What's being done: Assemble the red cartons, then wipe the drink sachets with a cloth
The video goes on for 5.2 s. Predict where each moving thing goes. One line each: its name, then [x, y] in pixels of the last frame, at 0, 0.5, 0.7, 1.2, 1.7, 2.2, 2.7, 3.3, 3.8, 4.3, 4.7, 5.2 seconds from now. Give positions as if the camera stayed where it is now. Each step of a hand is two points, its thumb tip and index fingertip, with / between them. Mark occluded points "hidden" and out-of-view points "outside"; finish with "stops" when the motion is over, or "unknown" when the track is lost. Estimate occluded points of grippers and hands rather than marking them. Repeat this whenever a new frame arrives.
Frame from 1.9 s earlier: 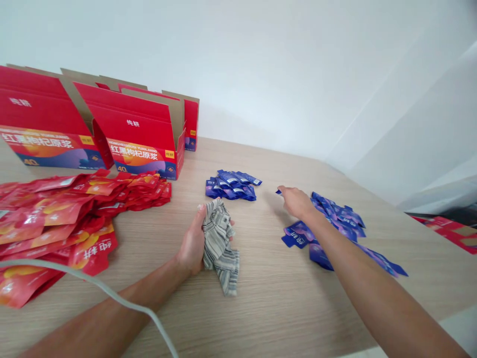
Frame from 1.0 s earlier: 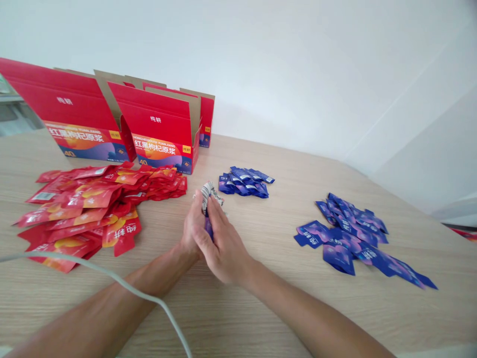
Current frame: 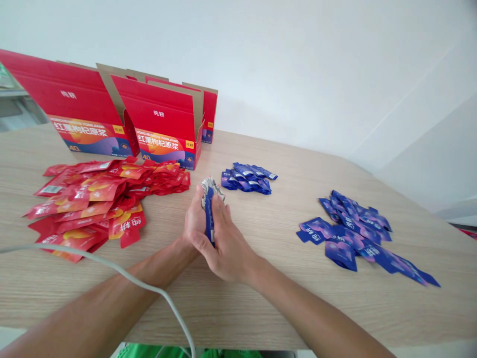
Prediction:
grey striped cloth: [212, 189] [223, 234] [214, 228] [219, 221] [236, 231] [235, 233] [237, 232] [233, 231] [226, 199] [204, 188] [216, 236] [205, 190]
blue drink sachet: [209, 214] [223, 199] [214, 199] [245, 186] [260, 156] [266, 170] [266, 170] hidden hidden hidden hidden hidden
blue drink sachet: hidden hidden hidden hidden hidden hidden hidden [274, 170] [209, 203] [217, 210] [216, 188] [209, 211]
left hand: [201, 185]/[219, 183] [201, 184]/[225, 184] [203, 186]/[225, 184] [202, 189]/[225, 190] [222, 196]/[246, 199] [224, 198]/[246, 201] [226, 198]/[246, 200] [214, 193]/[243, 200] [201, 187]/[219, 185] [191, 182]/[217, 179] [200, 182]/[222, 179] [188, 180]/[210, 179]
right hand: [184, 236]/[206, 195] [226, 199]/[228, 172] [208, 212]/[212, 190] [244, 192]/[240, 180] [260, 161]/[255, 158] [288, 175]/[292, 168] unknown

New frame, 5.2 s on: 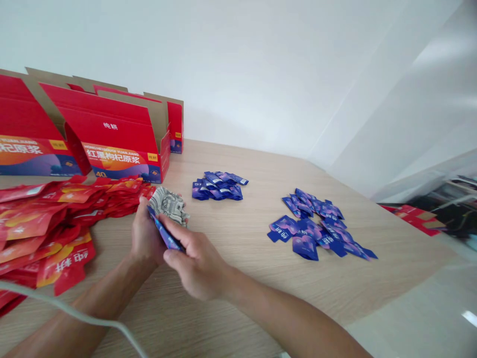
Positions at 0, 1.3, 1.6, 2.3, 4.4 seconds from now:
grey striped cloth: [170, 207] [205, 244] [205, 245] [205, 244] [189, 208]
blue drink sachet: [165, 233] [236, 180] [236, 179] [236, 179] hidden
blue drink sachet: hidden hidden hidden [287, 187] [176, 227]
left hand: [149, 198]/[174, 195] [191, 210]/[210, 211] [191, 210]/[210, 211] [189, 210]/[211, 210] [168, 205]/[188, 196]
right hand: [159, 254]/[152, 212] [239, 175]/[242, 176] [274, 186]/[276, 185] [285, 190]/[285, 186] [147, 247]/[168, 202]

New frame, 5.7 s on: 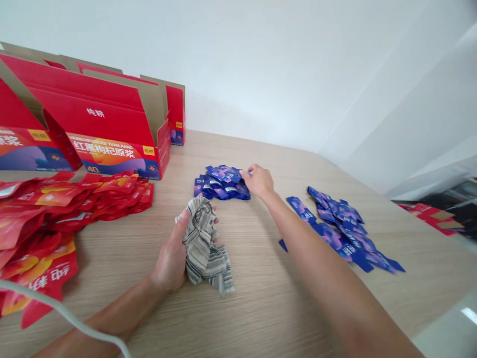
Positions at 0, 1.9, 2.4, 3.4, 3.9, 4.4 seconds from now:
grey striped cloth: [203, 245] [172, 219] [190, 211] [165, 225] [192, 256] [212, 257]
blue drink sachet: [300, 209] [181, 275] [167, 246] [171, 224] [202, 230] [250, 171]
left hand: [190, 208]/[210, 208] [156, 199]/[184, 193] [162, 207]/[187, 195] [160, 206]/[187, 206] [166, 210]/[190, 203] [194, 215]/[211, 208]
right hand: [243, 172]/[248, 173] [160, 248]/[161, 203] [140, 252]/[156, 205] [151, 248]/[177, 205] [208, 238]/[190, 220] [249, 161]/[250, 164]

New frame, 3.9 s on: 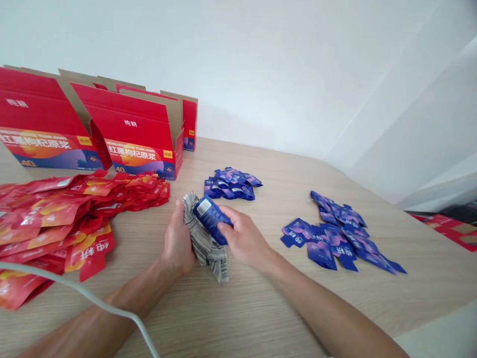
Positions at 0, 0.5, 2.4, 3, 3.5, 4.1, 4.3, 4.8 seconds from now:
grey striped cloth: [203, 242] [221, 244] hidden [199, 242] [192, 201] [206, 247] [190, 207] [202, 239]
blue drink sachet: [213, 219] [254, 174] [208, 172] stops
blue drink sachet: [321, 200] [321, 200] [191, 210] [207, 219] [185, 238] [204, 220] [192, 216] [203, 218]
left hand: [183, 202]/[203, 197] [206, 207]/[220, 204] unknown
right hand: [217, 226]/[203, 210] [254, 165]/[255, 167] [186, 216]/[187, 194] [204, 203]/[213, 177] [169, 256]/[185, 207] [201, 207]/[208, 186] [181, 228]/[195, 198] [203, 230]/[192, 214]

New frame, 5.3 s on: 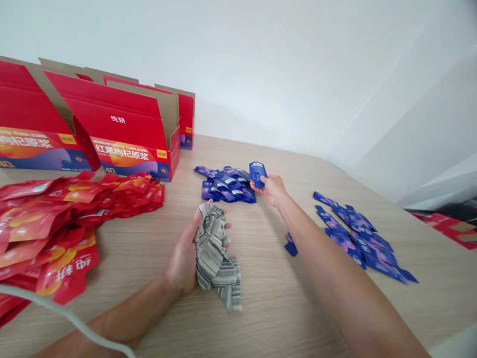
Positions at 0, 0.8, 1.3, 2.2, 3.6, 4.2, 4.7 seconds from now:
grey striped cloth: [215, 255] [217, 254] [218, 256] [217, 261] [185, 213] [201, 260] [186, 213]
blue drink sachet: [326, 201] [317, 195] [273, 203] [259, 220] [152, 276] [168, 267] [165, 283]
left hand: [200, 214]/[219, 210] [207, 217]/[218, 216] [207, 214]/[224, 212] [198, 216]/[225, 222] [181, 208]/[203, 201] [178, 207]/[210, 200] [167, 202]/[184, 194]
right hand: [255, 172]/[254, 177] [307, 192]/[317, 193] [272, 207]/[269, 199] [269, 228]/[258, 214] [183, 243]/[184, 207] [197, 220]/[203, 192] [171, 292]/[169, 225]

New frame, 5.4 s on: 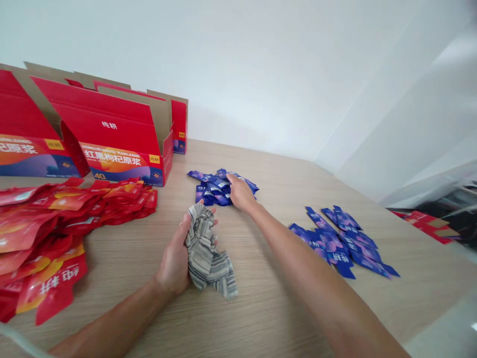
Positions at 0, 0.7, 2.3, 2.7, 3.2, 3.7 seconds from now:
grey striped cloth: [206, 252] [208, 251] [176, 212] [202, 269] [175, 220] [174, 231]
blue drink sachet: [317, 219] [312, 213] [173, 253] [187, 237] [170, 276] [168, 239]
left hand: [190, 215]/[207, 209] [193, 215]/[207, 207] [166, 206]/[179, 198] [179, 212]/[204, 205] [153, 204]/[178, 197] [164, 210]/[193, 204]
right hand: [227, 185]/[223, 174] [303, 217]/[307, 213] [174, 259]/[163, 228] [195, 213]/[195, 190] [166, 293]/[161, 228] [165, 259]/[169, 214]

